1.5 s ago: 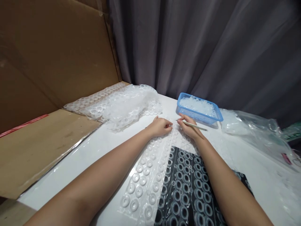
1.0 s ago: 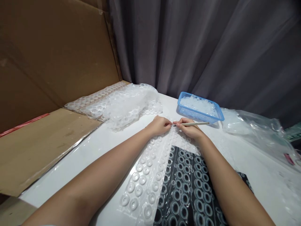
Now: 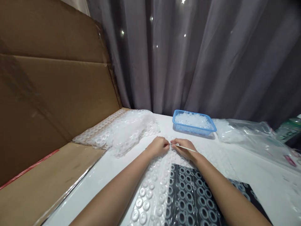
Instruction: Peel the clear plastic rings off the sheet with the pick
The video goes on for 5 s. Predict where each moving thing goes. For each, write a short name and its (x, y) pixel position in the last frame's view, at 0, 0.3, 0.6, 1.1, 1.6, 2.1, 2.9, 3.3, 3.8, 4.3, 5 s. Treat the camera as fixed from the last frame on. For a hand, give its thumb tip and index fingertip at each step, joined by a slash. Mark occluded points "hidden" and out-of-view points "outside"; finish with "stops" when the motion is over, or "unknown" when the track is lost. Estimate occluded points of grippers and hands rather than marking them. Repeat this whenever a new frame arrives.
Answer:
white pick with dark tip: (185, 148) (188, 145) (189, 144) (188, 145) (185, 151) (191, 151) (192, 152) (192, 152) (187, 165) (188, 160) (193, 153)
left hand: (168, 146)/(168, 150) (167, 145)/(168, 149) (168, 145)/(170, 145) (168, 146)/(170, 147) (168, 146)/(169, 148) (167, 151)/(170, 149) (168, 152)/(168, 152) (168, 152)/(168, 152) (169, 152)/(169, 152) (173, 152)/(169, 152) (170, 153)/(170, 151)
right hand: (172, 145)/(172, 146) (178, 138)/(177, 140) (174, 146)/(176, 149) (174, 146)/(175, 149) (176, 142)/(175, 144) (175, 151)/(174, 152) (175, 152)/(174, 154) (175, 152)/(174, 153) (175, 150)/(176, 155) (174, 151)/(174, 155) (177, 154)/(177, 154)

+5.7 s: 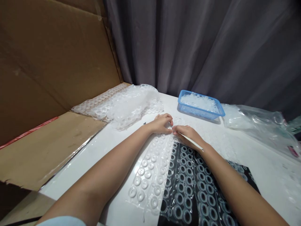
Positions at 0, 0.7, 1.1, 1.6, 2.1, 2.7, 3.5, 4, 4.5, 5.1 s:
white pick with dark tip: (190, 140) (205, 130) (200, 133) (199, 135) (196, 136) (191, 143) (194, 138) (196, 148) (195, 145) (190, 159)
left hand: (172, 132)/(172, 126) (170, 131)/(174, 131) (170, 132)/(173, 129) (170, 131)/(172, 128) (169, 136)/(173, 127) (169, 137)/(173, 127) (168, 142)/(176, 128) (167, 143)/(176, 128) (165, 147)/(176, 128) (165, 147)/(176, 128)
right hand: (175, 133)/(174, 135) (184, 126)/(184, 129) (181, 130)/(182, 133) (179, 135)/(178, 134) (177, 137)/(176, 136) (175, 137)/(174, 140) (175, 138)/(176, 141) (182, 132)/(179, 134) (173, 145)/(174, 146) (172, 146)/(172, 149)

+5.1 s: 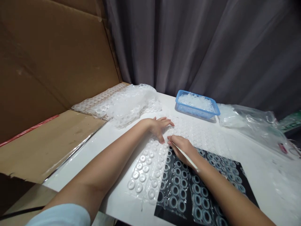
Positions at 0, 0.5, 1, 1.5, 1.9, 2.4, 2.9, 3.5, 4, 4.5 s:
white pick with dark tip: (185, 155) (192, 152) (188, 152) (189, 152) (185, 167) (189, 156) (187, 159) (179, 168) (187, 172) (187, 156)
left hand: (162, 145)/(173, 127) (162, 144)/(173, 126) (161, 150)/(170, 131) (161, 150)/(170, 131) (161, 151)/(170, 130) (156, 157)/(169, 130) (157, 157)/(169, 131) (158, 157)/(169, 134) stops
right hand: (169, 143)/(169, 146) (172, 146)/(171, 146) (168, 149)/(168, 150) (169, 149)/(169, 151) (167, 149)/(166, 153) (168, 154)/(169, 156) (166, 157)/(165, 158) (166, 163)/(163, 160) (167, 156)/(166, 159) (168, 157)/(167, 157)

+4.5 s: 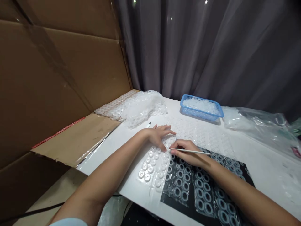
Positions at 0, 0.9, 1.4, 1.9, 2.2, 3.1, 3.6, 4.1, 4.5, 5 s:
white pick with dark tip: (190, 151) (191, 165) (188, 166) (198, 157) (197, 159) (194, 162) (190, 169) (190, 172) (203, 155) (194, 165)
left hand: (164, 153)/(175, 134) (165, 153)/(175, 134) (164, 154)/(175, 135) (163, 159)/(175, 136) (164, 159)/(175, 136) (164, 159)/(176, 134) (164, 159)/(176, 135) (164, 159)/(177, 135) (164, 159)/(176, 135) (160, 165)/(177, 139)
right hand: (172, 152)/(172, 152) (171, 153)/(170, 155) (176, 148)/(172, 148) (175, 152)/(176, 154) (174, 155)/(175, 158) (172, 157)/(171, 159) (171, 157)/(169, 159) (172, 159)/(169, 162) (182, 143)/(182, 144) (171, 163)/(172, 166)

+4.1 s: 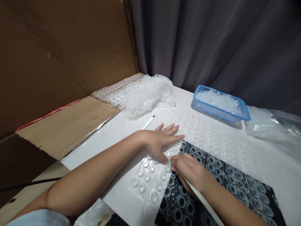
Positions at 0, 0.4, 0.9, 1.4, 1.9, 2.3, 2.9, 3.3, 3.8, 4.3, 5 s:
white pick with dark tip: (198, 195) (222, 175) (205, 185) (200, 205) (207, 196) (206, 199) (222, 193) (205, 199) (203, 210) (209, 206) (188, 224)
left hand: (165, 165)/(184, 136) (165, 165)/(183, 136) (160, 171)/(184, 140) (161, 171)/(185, 140) (161, 172)/(185, 141) (161, 173)/(185, 141) (159, 175)/(185, 141) (156, 178)/(185, 142) (156, 183)/(185, 142) (156, 185)/(185, 142) (153, 190)/(184, 149)
right hand: (176, 169)/(171, 172) (192, 151)/(191, 152) (174, 174)/(175, 179) (172, 178)/(170, 182) (173, 177)/(172, 181) (173, 177)/(172, 181) (184, 165)/(185, 168) (170, 185)/(173, 192) (169, 186)/(169, 194) (179, 179)/(179, 182) (166, 196)/(162, 200)

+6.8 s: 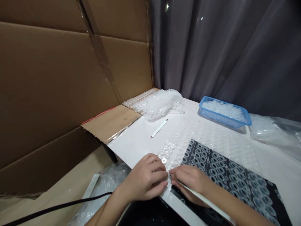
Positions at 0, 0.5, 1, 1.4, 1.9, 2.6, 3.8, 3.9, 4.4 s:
white pick with dark tip: (204, 199) (199, 201) (207, 187) (212, 177) (188, 176) (187, 191) (190, 184) (189, 186) (194, 165)
left hand: (165, 182)/(170, 180) (167, 186)/(170, 184) (170, 175)/(170, 177) (170, 176)/(169, 182) (156, 179)/(163, 174) (157, 179)/(162, 175) (162, 169)/(163, 166) (161, 169)/(162, 167) (164, 167)/(165, 155)
right hand: (175, 181)/(174, 185) (179, 175)/(173, 177) (178, 174)/(175, 177) (190, 156)/(186, 155) (166, 171)/(166, 173) (164, 175)/(162, 179) (168, 167)/(166, 170) (172, 164)/(168, 164) (171, 159)/(172, 162)

